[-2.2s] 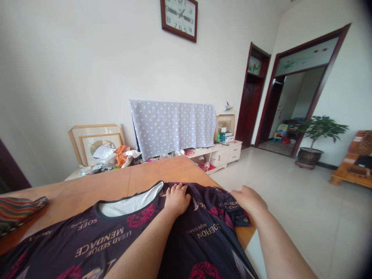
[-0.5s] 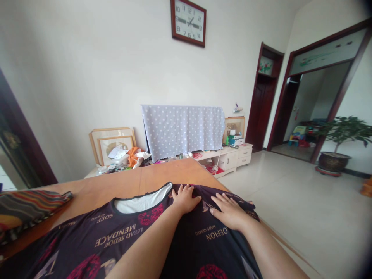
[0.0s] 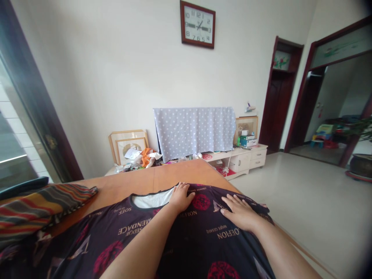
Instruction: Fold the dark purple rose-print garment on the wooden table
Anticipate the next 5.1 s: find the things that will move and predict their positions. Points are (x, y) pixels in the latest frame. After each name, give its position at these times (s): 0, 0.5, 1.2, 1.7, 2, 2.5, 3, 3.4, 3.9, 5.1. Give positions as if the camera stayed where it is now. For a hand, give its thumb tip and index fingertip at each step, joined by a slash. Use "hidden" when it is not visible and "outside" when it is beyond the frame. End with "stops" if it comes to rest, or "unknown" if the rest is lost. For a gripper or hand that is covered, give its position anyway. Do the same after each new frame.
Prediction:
dark purple rose-print shirt: (177, 246) (170, 268) outside outside outside outside outside outside outside outside
left hand: (195, 194)/(191, 186) (146, 223)/(145, 212) outside outside outside outside outside outside outside outside
right hand: (223, 210)/(223, 198) (225, 211)/(224, 200) (227, 204)/(226, 197) (233, 199)/(229, 195) stops

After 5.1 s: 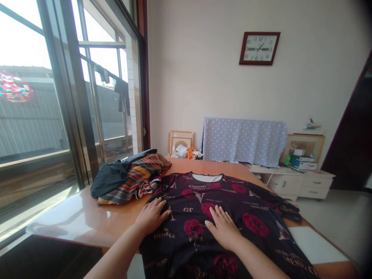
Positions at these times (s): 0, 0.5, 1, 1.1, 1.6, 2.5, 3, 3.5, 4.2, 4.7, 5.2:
dark purple rose-print shirt: (209, 229) (206, 214) (207, 205) (206, 203) (206, 199) (202, 199) (204, 200) (204, 200) (206, 200) (209, 199) (209, 199)
left hand: (171, 212)/(167, 203) (176, 192)/(175, 192) (182, 184)/(179, 184) (183, 178)/(182, 180) (179, 170)/(180, 169) (174, 170)/(174, 172) (172, 170)/(173, 169) (173, 171)/(173, 170) (188, 176)/(186, 172) stops
right hand: (207, 222)/(211, 209) (219, 198)/(221, 194) (227, 192)/(231, 189) (230, 186)/(231, 184) (232, 173)/(230, 175) (191, 170)/(192, 172) (193, 170)/(192, 172) (192, 169)/(192, 171) (189, 176)/(189, 172) (198, 182)/(199, 177) (201, 180)/(201, 175)

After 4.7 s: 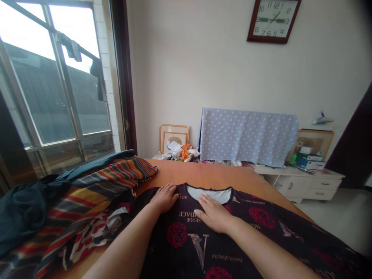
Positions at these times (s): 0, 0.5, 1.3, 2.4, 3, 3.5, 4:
dark purple rose-print shirt: (215, 244) (216, 246) (225, 246) (225, 245) (225, 247) (222, 268) outside
left hand: (179, 195)/(177, 188) (181, 193)/(180, 185) (239, 213)/(234, 201) (239, 213)/(233, 201) (236, 210)/(231, 198) (218, 233)/(213, 216) (151, 227)/(155, 214)
right hand: (196, 212)/(197, 199) (201, 211)/(201, 196) (270, 195)/(269, 192) (249, 186)/(247, 185) (242, 191)/(239, 190) (239, 203)/(235, 202) (216, 224)/(212, 226)

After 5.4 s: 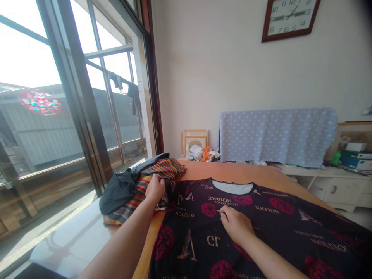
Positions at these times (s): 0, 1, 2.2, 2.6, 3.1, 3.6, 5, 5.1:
dark purple rose-print shirt: (232, 240) (236, 251) (237, 249) (236, 247) (242, 246) (241, 240) (236, 230) (236, 230)
left hand: (163, 179)/(161, 179) (160, 205)/(161, 204) (166, 198)/(162, 197) (166, 193)/(166, 194) (185, 184)/(183, 188) (184, 197)/(185, 197) (183, 207)/(187, 203) (181, 206)/(184, 203)
right hand: (225, 215)/(222, 215) (224, 215)/(223, 216) (225, 214)/(224, 217) (224, 214)/(224, 217) (224, 214)/(223, 216) (224, 214)/(223, 215) (217, 194)/(219, 194) (215, 196)/(217, 197)

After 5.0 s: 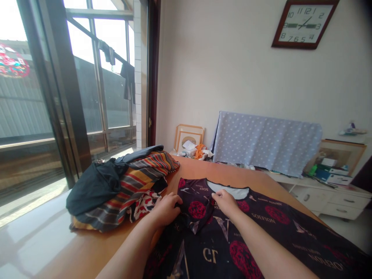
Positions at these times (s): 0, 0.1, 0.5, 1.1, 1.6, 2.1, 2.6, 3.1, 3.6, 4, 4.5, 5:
dark purple rose-print shirt: (235, 242) (235, 242) (234, 241) (230, 229) (230, 230) (231, 243) (235, 246) (235, 246) (235, 248) (234, 247) stops
left hand: (176, 211)/(181, 206) (174, 210)/(178, 205) (169, 213)/(170, 215) (171, 224)/(175, 218) (173, 226)/(174, 216) (175, 222)/(180, 218) (182, 232)/(184, 223) (180, 220)/(184, 218) (178, 229)/(185, 220) (180, 230)/(187, 224) (188, 222)/(193, 223) (192, 232)/(196, 234)
right hand: (214, 197)/(216, 198) (211, 200)/(214, 200) (213, 189)/(214, 193) (181, 184)/(183, 185) (186, 180)/(187, 177) (194, 206)/(197, 208) (197, 215)/(200, 219) (198, 209)/(197, 203) (201, 212)/(199, 199) (204, 226)/(201, 212) (218, 200)/(217, 200) (220, 199)/(221, 202)

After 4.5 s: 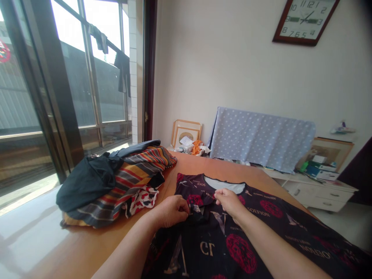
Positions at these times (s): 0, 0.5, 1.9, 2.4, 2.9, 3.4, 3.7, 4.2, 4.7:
dark purple rose-print shirt: (232, 239) (232, 237) (232, 238) (239, 244) (246, 254) (249, 258) (253, 249) (238, 230) (243, 233)
left hand: (185, 217)/(190, 218) (189, 227)/(193, 228) (193, 228)/(189, 211) (190, 215)/(189, 212) (187, 219)/(188, 211) (201, 208)/(198, 206) (238, 218)/(233, 211) (267, 235)/(258, 225) (268, 236)/(258, 225)
right hand: (215, 195)/(214, 194) (217, 194)/(218, 197) (200, 212)/(201, 207) (210, 241)/(200, 226) (222, 264)/(214, 245) (279, 238)/(272, 231) (329, 233)/(324, 229) outside unknown

